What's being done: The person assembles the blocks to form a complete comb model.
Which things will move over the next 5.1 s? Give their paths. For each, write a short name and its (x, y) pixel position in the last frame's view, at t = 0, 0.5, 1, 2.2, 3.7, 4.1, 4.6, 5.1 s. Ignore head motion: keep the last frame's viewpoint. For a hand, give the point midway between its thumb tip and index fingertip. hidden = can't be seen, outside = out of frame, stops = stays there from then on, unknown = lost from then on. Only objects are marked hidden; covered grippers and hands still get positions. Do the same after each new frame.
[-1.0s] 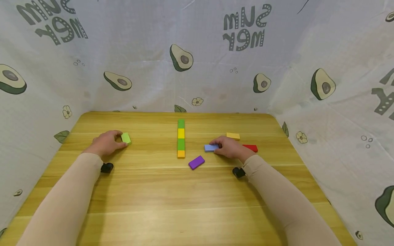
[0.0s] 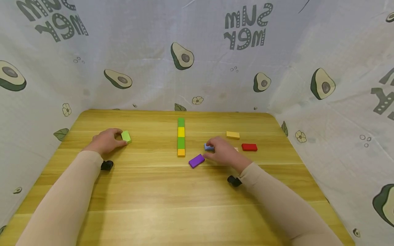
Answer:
purple block: (196, 161) (196, 160) (195, 162) (186, 167) (182, 164) stops
right hand: (212, 152) (203, 164) (202, 165) (194, 168) (190, 165) (190, 165) (190, 164) (209, 146)

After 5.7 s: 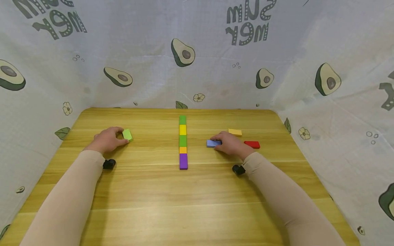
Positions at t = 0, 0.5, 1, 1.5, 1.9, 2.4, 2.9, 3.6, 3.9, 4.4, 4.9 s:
light green block: (127, 135) (127, 135) (131, 137) (163, 158) (181, 177) (183, 180) (183, 179) stops
left hand: (131, 135) (131, 136) (135, 138) (167, 160) (186, 179) (188, 184) (189, 182) stops

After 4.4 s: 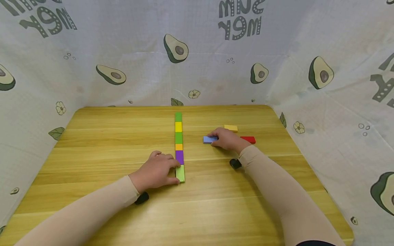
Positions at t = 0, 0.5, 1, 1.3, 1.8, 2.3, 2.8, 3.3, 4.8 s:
light blue block: (210, 139) (210, 139) (210, 139) (210, 139) (210, 139) (210, 139) (210, 139) (210, 140) (199, 115)
left hand: (186, 177) (186, 176) (185, 160) (185, 153) (187, 151) unknown
right hand: (217, 141) (217, 141) (217, 141) (217, 141) (217, 141) (216, 141) (216, 141) (216, 141) (206, 115)

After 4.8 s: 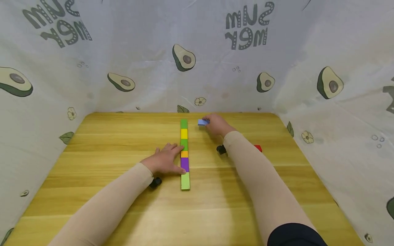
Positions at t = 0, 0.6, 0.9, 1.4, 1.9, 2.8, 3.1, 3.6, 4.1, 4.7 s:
light blue block: (204, 122) (197, 120) (195, 119) (193, 120) stops
right hand: (211, 123) (204, 119) (203, 119) (201, 120) (201, 122) (201, 121) (208, 118) (233, 123) (246, 135) (248, 138)

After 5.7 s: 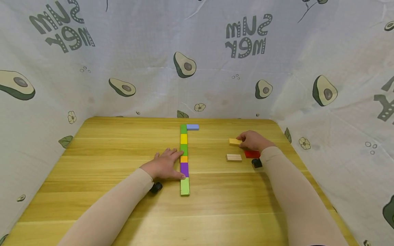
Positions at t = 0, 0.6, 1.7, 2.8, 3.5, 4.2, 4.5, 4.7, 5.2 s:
pale yellow block: (236, 142) (235, 142) (212, 136) (210, 138) stops
right hand: (246, 144) (246, 144) (222, 137) (219, 139) stops

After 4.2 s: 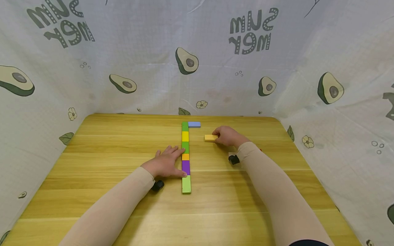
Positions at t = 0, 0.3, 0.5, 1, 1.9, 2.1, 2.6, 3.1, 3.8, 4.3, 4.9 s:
pale yellow block: (211, 138) (211, 138) (211, 138) (211, 138) (208, 136) (206, 137) (205, 135) (204, 135) (204, 135) (199, 132) (195, 130)
right hand: (221, 139) (221, 139) (221, 139) (221, 139) (217, 137) (216, 137) (214, 136) (214, 137) (213, 135) (209, 131) (205, 131)

